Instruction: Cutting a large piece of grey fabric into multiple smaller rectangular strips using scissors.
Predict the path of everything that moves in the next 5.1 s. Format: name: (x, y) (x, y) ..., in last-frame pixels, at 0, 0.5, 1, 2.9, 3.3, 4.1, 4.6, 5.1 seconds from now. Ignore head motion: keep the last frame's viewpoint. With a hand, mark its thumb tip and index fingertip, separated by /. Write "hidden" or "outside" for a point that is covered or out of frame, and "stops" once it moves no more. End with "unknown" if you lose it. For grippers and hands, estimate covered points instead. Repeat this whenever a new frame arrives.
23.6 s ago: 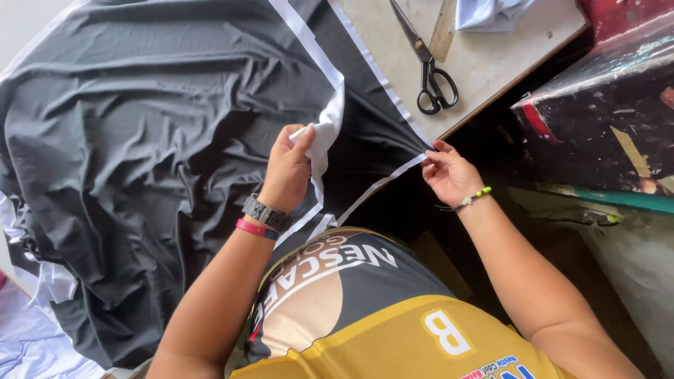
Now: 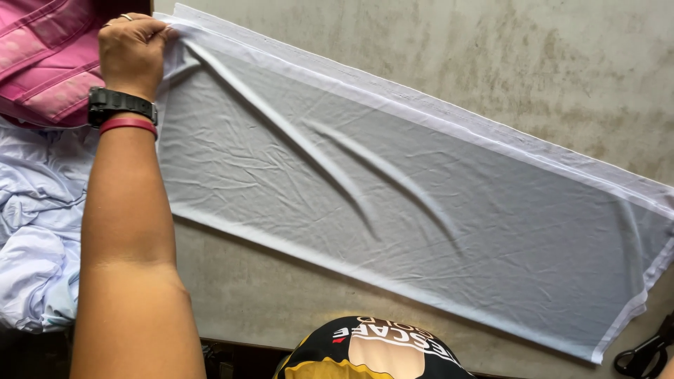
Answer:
large grey fabric with white edges: (400, 195) (401, 192) (402, 190) outside stops
black-handled scissors: (655, 347) (655, 347) (655, 347) (655, 347) (655, 347) (656, 346) outside outside
left hand: (176, 30)/(170, 25) (196, 52)/(193, 53) (241, 156)/(220, 110) unknown

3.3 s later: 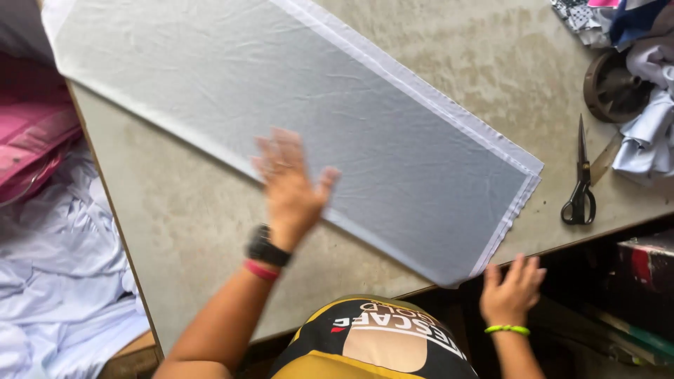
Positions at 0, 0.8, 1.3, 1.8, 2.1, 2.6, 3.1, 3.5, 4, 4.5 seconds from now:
black-handled scissors: (582, 177) (579, 177) (557, 294) (537, 270) (534, 268) (554, 285) (538, 269) (543, 273) (532, 266) (525, 261)
left hand: (337, 172)/(292, 136) (430, 242)/(399, 209) (438, 238)/(390, 214) stops
right hand: (491, 268)/(521, 257) (568, 211)/(578, 200) (581, 328)/(586, 322) (556, 304)/(563, 300) (550, 300)/(563, 302) (585, 318)/(590, 316) (560, 303)/(568, 301) (566, 308)/(576, 304) (551, 298)/(564, 298) (544, 295)/(555, 294)

